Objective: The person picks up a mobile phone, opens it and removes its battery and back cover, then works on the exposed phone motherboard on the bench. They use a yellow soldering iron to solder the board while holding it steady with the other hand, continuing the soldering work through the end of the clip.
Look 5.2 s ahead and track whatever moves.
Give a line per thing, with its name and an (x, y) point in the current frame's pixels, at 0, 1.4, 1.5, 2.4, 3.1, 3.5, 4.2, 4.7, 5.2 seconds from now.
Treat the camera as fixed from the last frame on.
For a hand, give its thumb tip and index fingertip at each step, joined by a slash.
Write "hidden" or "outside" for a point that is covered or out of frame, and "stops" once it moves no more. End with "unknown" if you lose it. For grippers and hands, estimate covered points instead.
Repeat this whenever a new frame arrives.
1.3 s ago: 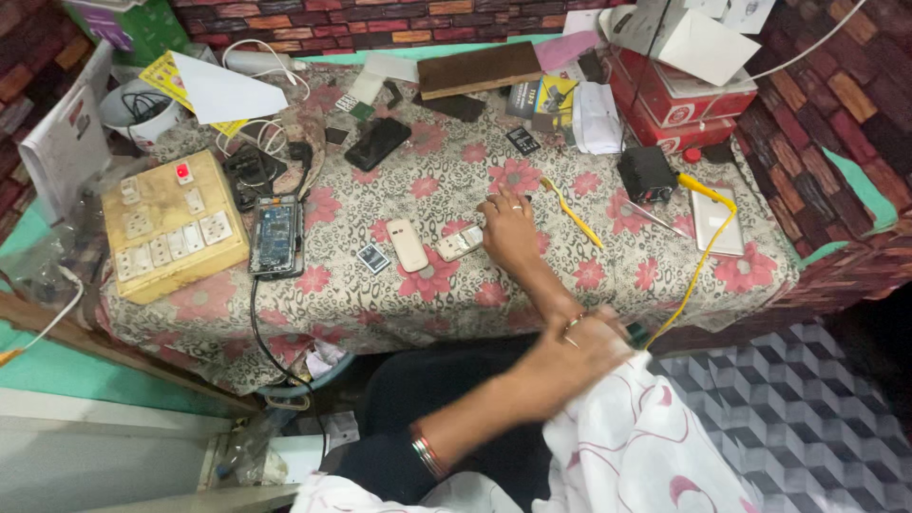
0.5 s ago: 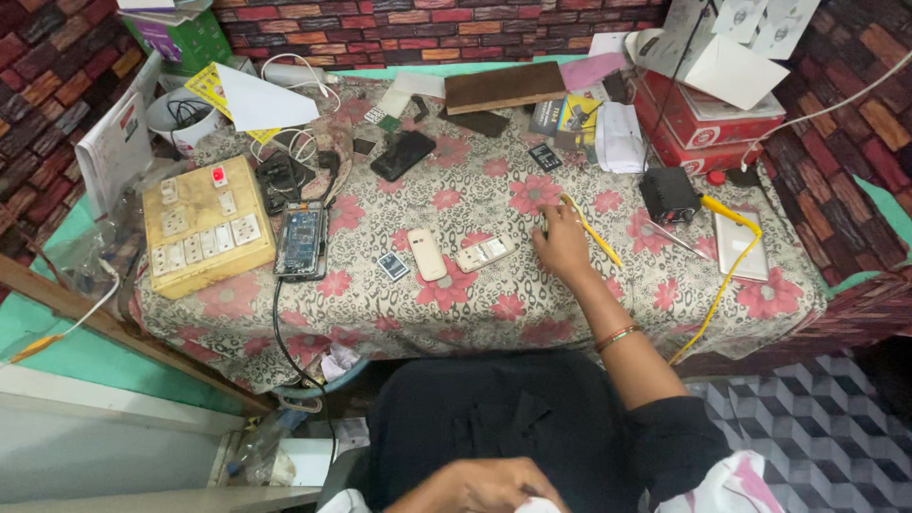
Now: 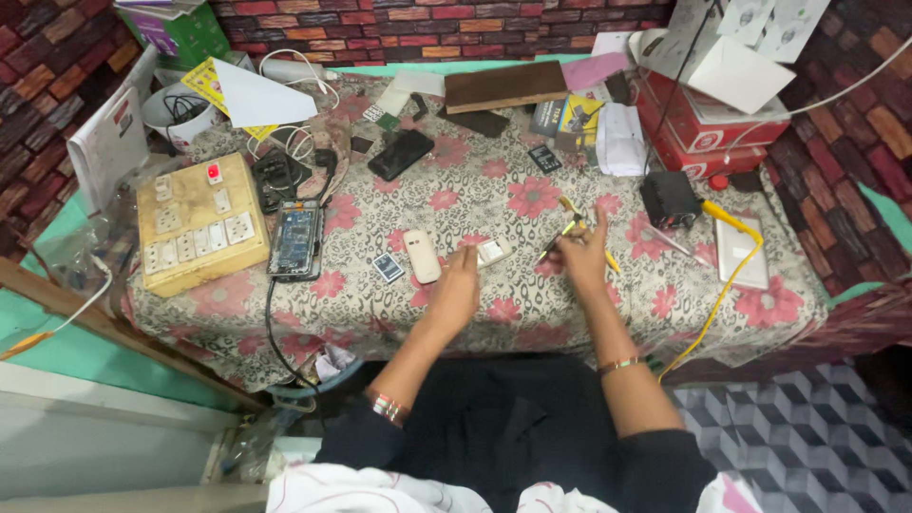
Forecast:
white keypad phone body: (487, 252) (494, 260) (493, 259) (494, 260) (502, 263) (500, 268) (497, 261) stops
black and yellow-green screwdriver: (559, 237) (551, 270) (552, 271) (529, 261) (533, 249) (536, 259) (546, 257) (549, 289) (542, 285)
left hand: (471, 278)/(474, 249) (476, 271)/(482, 254) (475, 270)/(482, 254) (472, 276)/(486, 254) (475, 278)/(492, 257) (476, 276)/(494, 258) (481, 270)/(489, 253) (476, 267)/(480, 246) (477, 270)/(484, 246)
right hand: (560, 238)/(600, 204) (550, 271)/(548, 267) (550, 270)/(549, 268) (540, 273)/(531, 260) (538, 249)/(529, 247) (544, 255)/(534, 253) (545, 258)/(536, 249) (549, 294)/(543, 280) (538, 289)/(534, 274)

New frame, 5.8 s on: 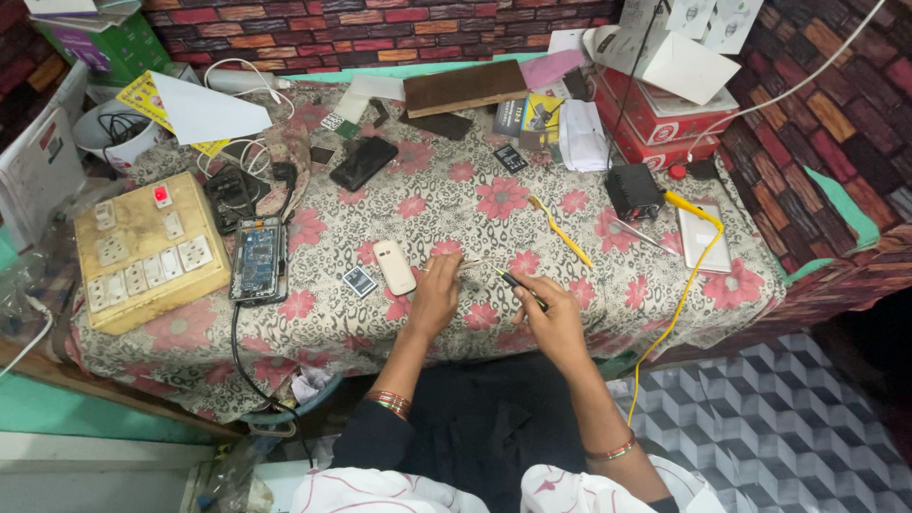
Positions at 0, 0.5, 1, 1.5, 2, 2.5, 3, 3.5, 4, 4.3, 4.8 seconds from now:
white keypad phone body: (467, 264) (473, 268) (482, 277) (476, 267) (458, 261) (452, 263) (453, 263) (464, 268) (475, 258) stops
black and yellow-green screwdriver: (520, 286) (509, 272) (516, 259) (528, 245) (534, 264) stops
left hand: (455, 275)/(458, 253) (456, 281)/(466, 259) (462, 287)/(476, 264) (460, 278)/(467, 257) (452, 265)/(433, 231) (455, 263)/(440, 224) (455, 269)/(443, 226) (465, 265)/(456, 222) (476, 271)/(471, 222) (478, 274)/(468, 230) (480, 280)/(470, 240)
right hand: (516, 291)/(511, 276) (517, 286)/(511, 271) (527, 263)/(512, 265) (531, 249)/(524, 240) (476, 284)/(478, 271) (471, 287)/(464, 265) (472, 289)/(463, 268) (463, 258)/(458, 231) (470, 254)/(470, 228) (480, 258)/(473, 236) (482, 252)/(476, 241)

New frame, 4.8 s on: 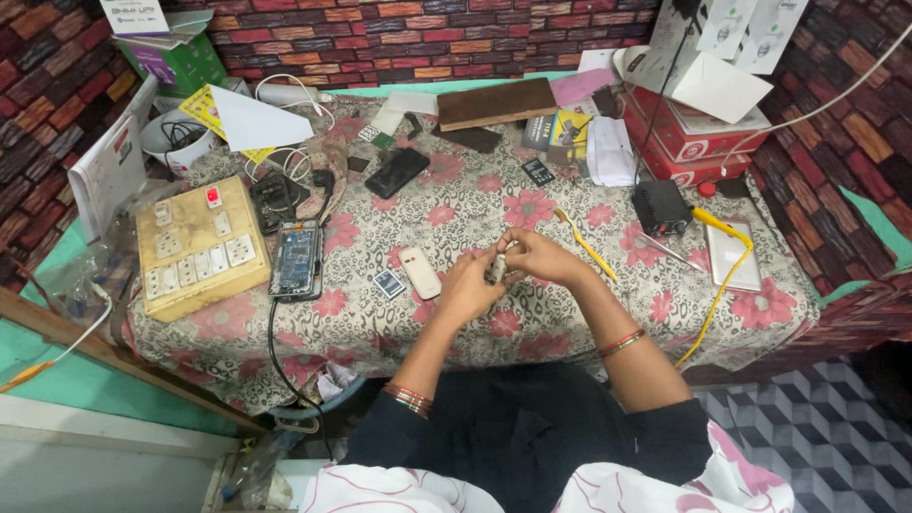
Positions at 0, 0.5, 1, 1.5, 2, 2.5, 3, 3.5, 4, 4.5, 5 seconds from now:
left hand: (502, 289)/(495, 250) (497, 284)/(492, 237) (493, 281)/(491, 233) (492, 284)/(493, 238) (487, 274)/(475, 243) (471, 275)/(470, 261) (477, 280)/(475, 262) (474, 284)/(471, 263) (476, 288)/(471, 265) (475, 282)/(469, 268) (484, 295)/(478, 277)
right hand: (505, 262)/(500, 251) (498, 256)/(502, 244) (503, 264)/(498, 240) (502, 268)/(501, 248) (514, 252)/(512, 236) (512, 271)/(506, 255) (517, 283)/(515, 268) (523, 271)/(526, 253) (514, 277)/(511, 262) (524, 270)/(521, 258) (570, 286)/(565, 268)

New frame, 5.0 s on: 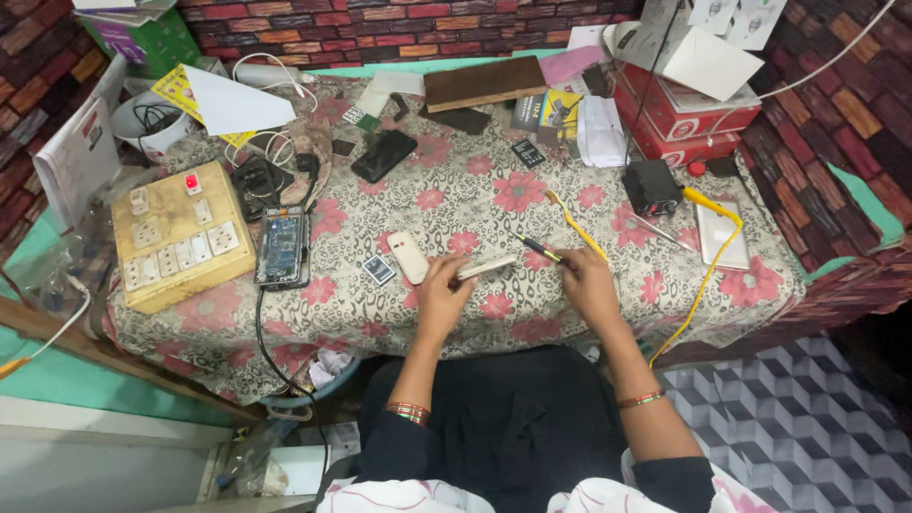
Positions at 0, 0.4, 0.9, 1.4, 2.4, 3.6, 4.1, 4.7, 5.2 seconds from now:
black and yellow-green screwdriver: (540, 249) (573, 249) (569, 238) (529, 239) (520, 230) (509, 231) (500, 268) (503, 268) (506, 257)
left hand: (476, 280)/(469, 262) (474, 291)/(475, 275) (477, 294)/(477, 278) (478, 295)/(479, 277) (481, 289)/(479, 276) (482, 277)/(477, 277) stops
right hand: (561, 269)/(556, 251) (584, 235)/(591, 226) (552, 268)/(596, 228) (517, 263)/(554, 231) (506, 255)/(543, 218) (498, 265)/(525, 214) (502, 282)/(511, 274) (499, 282)/(515, 278) (499, 273)/(511, 254)

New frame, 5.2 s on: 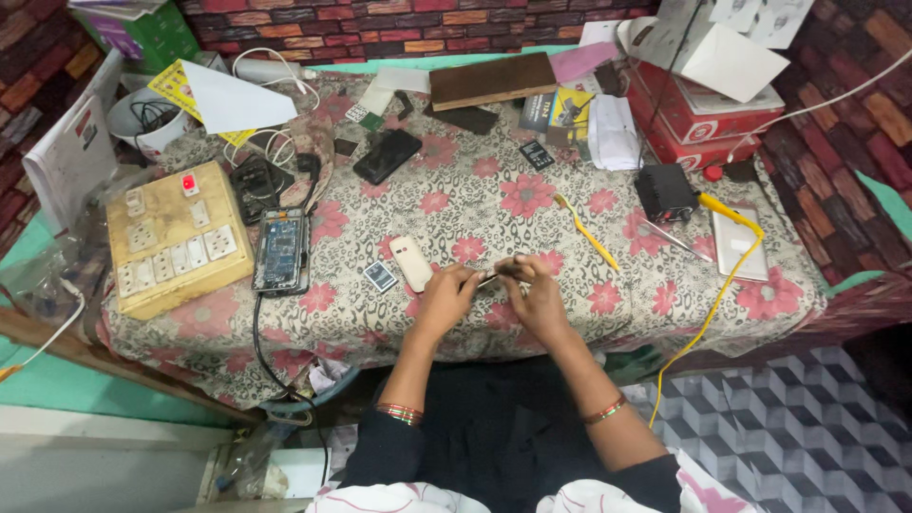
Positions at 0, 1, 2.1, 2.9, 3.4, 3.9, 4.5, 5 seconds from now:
white keypad phone body: (487, 278) (484, 276) (497, 273) (493, 269) (494, 276) (492, 269) (497, 270) (501, 261)
black and yellow-green screwdriver: (513, 269) (510, 263) (522, 228) (528, 226) (535, 278) (531, 247) (559, 233) (523, 229)
right hand: (504, 278)/(517, 259) (502, 274)/(519, 248) (520, 251)/(531, 197) (523, 244)/(544, 197) (519, 280)/(537, 275) (522, 256)/(545, 226) (552, 254)/(563, 213) (505, 261)/(508, 233)

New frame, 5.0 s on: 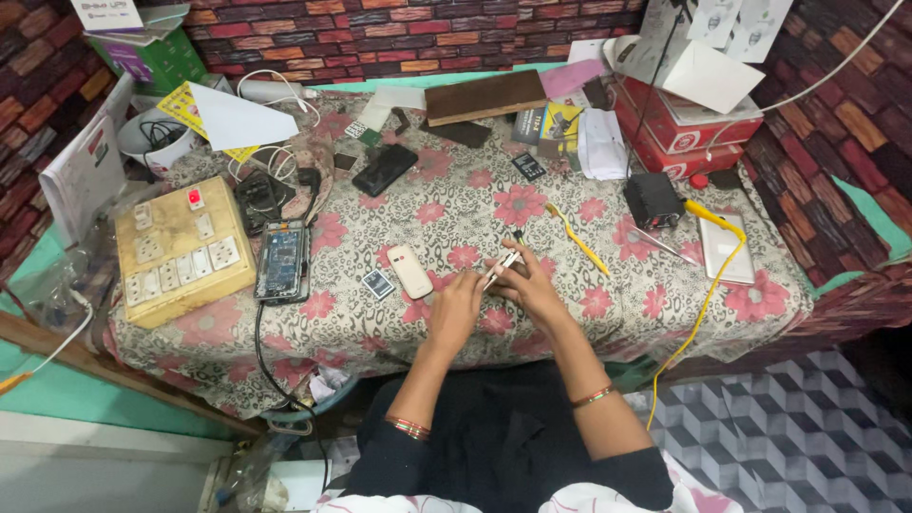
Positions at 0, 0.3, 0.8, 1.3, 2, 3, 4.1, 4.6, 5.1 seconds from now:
white keypad phone body: (497, 269) (495, 266) (479, 268) (472, 270) (477, 273) (480, 269) (479, 265) (481, 269) (482, 272)
beige phone front cover: hidden (500, 279) (500, 277) (501, 275) (507, 275) (510, 278) (497, 277) (418, 267) (422, 270)
left hand: (483, 280)/(478, 279) (480, 279)/(474, 278) (463, 264)/(463, 264) (458, 264)/(459, 255) (471, 276)/(463, 266) (484, 286)/(486, 268) (488, 284)/(483, 280) (412, 271)/(405, 273) (416, 275)/(395, 266)
right hand: (501, 268)/(504, 242) (504, 274)/(505, 238) (511, 270)/(513, 243) (514, 269)/(517, 240) (518, 271)/(517, 238) (517, 267)/(524, 242) (510, 264)/(522, 263) (478, 276)/(497, 237) (484, 284)/(498, 241)

